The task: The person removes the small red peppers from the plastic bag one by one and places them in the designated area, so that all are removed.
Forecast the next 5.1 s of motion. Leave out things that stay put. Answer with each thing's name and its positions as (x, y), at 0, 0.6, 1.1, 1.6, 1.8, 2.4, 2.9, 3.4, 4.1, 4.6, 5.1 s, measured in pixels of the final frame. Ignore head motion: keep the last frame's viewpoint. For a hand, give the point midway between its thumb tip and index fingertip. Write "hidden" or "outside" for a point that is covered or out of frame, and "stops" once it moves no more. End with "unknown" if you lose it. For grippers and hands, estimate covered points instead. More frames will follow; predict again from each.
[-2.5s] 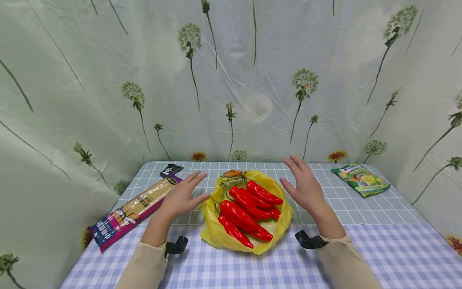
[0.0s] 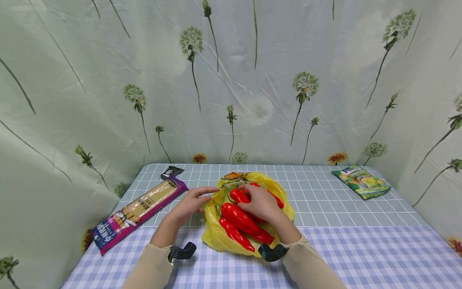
red pepper: (242, 198) (246, 195) (253, 184) (266, 174) (273, 173) (289, 170) (299, 175) (301, 182) (302, 186) stops
right hand: (236, 199) (240, 193) (249, 183) (263, 172) (269, 169) (285, 167) (293, 170) (297, 177) (298, 184) stops

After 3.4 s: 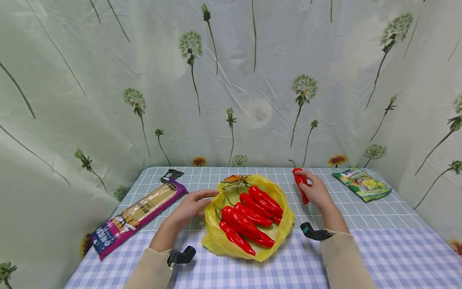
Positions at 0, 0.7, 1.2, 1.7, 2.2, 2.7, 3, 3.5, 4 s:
right hand: (297, 179) (298, 186) (297, 188) (297, 186) (291, 171) (277, 169) (266, 174) (248, 190) (233, 205)

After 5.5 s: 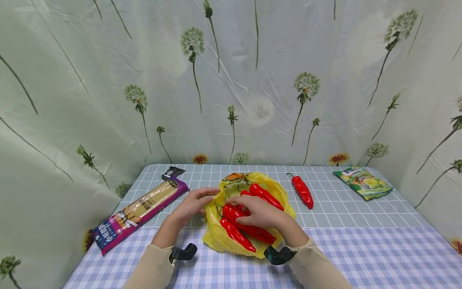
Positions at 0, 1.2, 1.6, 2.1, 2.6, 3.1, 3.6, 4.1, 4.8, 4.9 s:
plump red pepper: (238, 218) (257, 191) (269, 183) (289, 177) (298, 178) (303, 177) (308, 178) (319, 181) (320, 189) (319, 189)
right hand: (228, 214) (250, 189) (262, 179) (283, 170) (294, 170) (300, 175) (305, 176) (317, 176) (322, 183) (321, 184)

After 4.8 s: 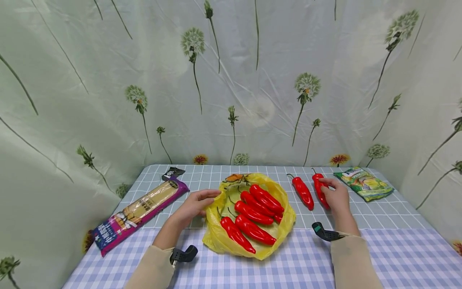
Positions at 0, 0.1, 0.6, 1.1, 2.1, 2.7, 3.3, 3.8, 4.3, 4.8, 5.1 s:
right hand: (322, 184) (322, 185) (316, 187) (317, 185) (303, 169) (289, 169) (270, 177) (263, 182) (261, 187) (259, 193) (256, 197)

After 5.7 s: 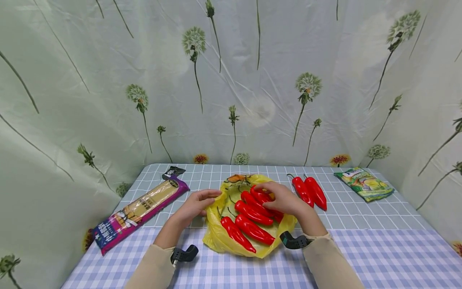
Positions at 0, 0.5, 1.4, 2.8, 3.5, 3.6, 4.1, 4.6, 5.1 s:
slender red pepper: (263, 197) (262, 195) (267, 183) (305, 166) (320, 170) (321, 171) (327, 176) (329, 184) (330, 189)
right hand: (256, 199) (256, 200) (260, 191) (299, 166) (315, 170) (316, 171) (322, 177) (324, 185) (324, 189)

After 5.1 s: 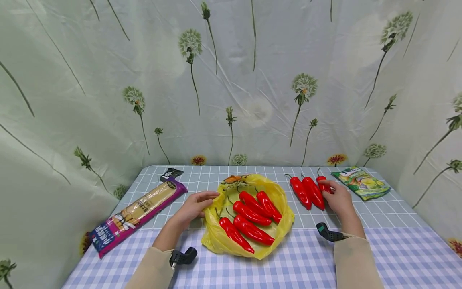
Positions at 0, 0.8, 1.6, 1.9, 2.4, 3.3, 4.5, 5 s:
right hand: (322, 189) (322, 187) (312, 176) (303, 176) (289, 172) (265, 181) (244, 203) (237, 209)

